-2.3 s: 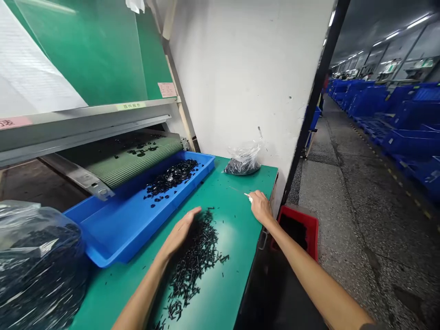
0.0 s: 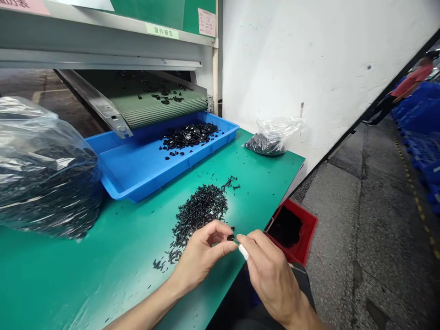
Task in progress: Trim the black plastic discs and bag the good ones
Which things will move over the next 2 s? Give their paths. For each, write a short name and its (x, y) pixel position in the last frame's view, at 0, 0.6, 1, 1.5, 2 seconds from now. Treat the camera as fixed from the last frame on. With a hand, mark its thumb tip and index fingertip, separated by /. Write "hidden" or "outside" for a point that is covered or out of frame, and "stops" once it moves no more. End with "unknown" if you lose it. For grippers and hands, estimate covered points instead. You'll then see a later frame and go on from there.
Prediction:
pile of black plastic trimmings: (199, 213) (199, 213) (199, 213) (203, 212) (206, 203)
left hand: (238, 242)/(232, 238) (223, 235)/(222, 233) (202, 219)/(204, 220) (187, 209)/(188, 208) (195, 183)/(196, 182)
right hand: (249, 247)/(231, 239) (233, 240)/(229, 253) (228, 220)/(214, 220) (274, 181)/(268, 179) (290, 162)/(293, 158)

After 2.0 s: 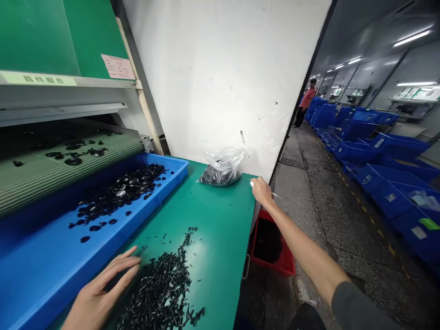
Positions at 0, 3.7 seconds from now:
thin trimming knife: (274, 193) (203, 199)
red plastic bin: (272, 244) (322, 300)
left hand: (136, 268)/(140, 261) (160, 238)/(161, 240)
right hand: (249, 186)/(251, 181) outside

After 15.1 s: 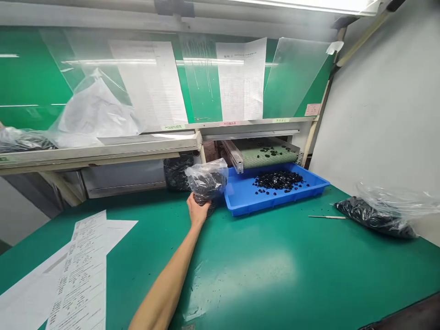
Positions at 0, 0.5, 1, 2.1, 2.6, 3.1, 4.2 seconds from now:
large clear bag of black parts: (207, 182) (191, 183) (191, 187) hidden (197, 178) stops
blue plastic tray: (274, 188) (274, 188) (274, 188) (274, 188) (274, 188) (268, 185) (282, 175)
left hand: (203, 196)/(197, 190) (186, 190)/(184, 186) (185, 191)/(183, 186) unknown

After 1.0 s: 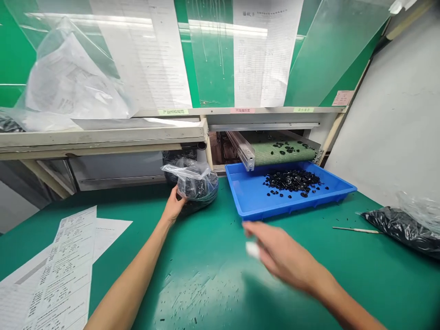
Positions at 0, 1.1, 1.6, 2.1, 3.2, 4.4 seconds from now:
large clear bag of black parts: (195, 184) hidden (202, 176) stops
blue plastic tray: (287, 189) (287, 189) (287, 189) (289, 189) (303, 178) (287, 205)
heap of black plastic discs: (292, 181) (292, 181) (292, 181) (292, 181) (292, 181) (297, 193)
right hand: (250, 244)/(244, 231) (210, 163)/(210, 165) (331, 198)/(329, 199) (332, 195)/(330, 195) (327, 185)/(323, 188) (345, 217)/(342, 218)

